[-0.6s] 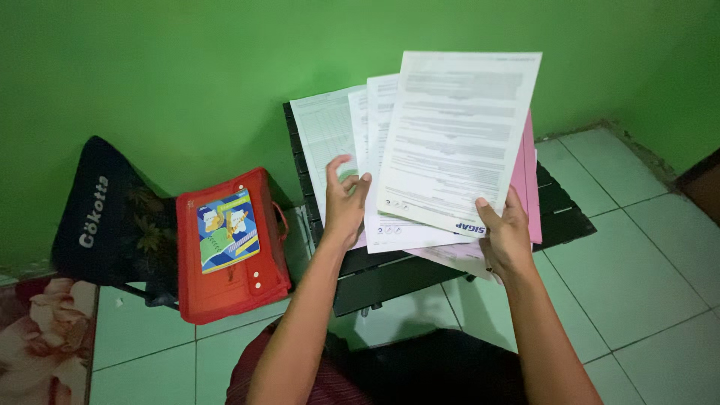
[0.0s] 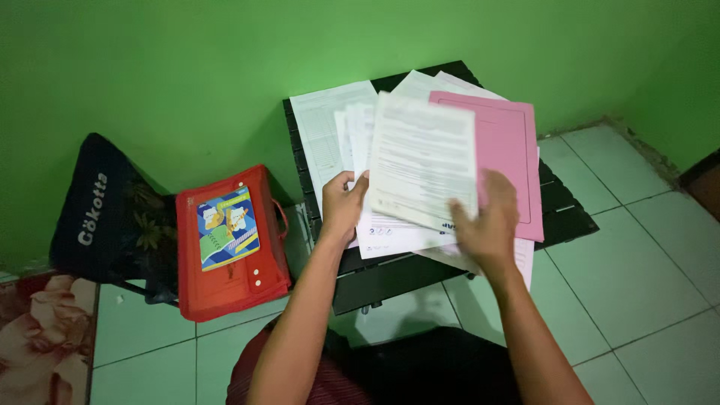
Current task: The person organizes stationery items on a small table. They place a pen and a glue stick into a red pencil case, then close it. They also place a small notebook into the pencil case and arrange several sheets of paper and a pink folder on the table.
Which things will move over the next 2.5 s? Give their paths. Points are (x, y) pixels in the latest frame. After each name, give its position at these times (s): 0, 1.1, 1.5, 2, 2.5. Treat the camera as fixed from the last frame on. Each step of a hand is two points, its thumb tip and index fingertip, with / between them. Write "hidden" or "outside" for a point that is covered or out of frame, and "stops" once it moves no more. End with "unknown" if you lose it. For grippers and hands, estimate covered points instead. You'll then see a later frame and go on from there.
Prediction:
printed SIGAP sheet: (424, 160) (499, 142) (515, 144) (428, 133) (415, 158)
stack of white printed papers: (366, 186) (404, 186) (408, 188) (392, 200) (388, 217)
right hand: (451, 205)/(478, 173) (503, 205)/(507, 198) (521, 207)/(521, 202) (446, 220)/(428, 204) (395, 246)/(408, 209)

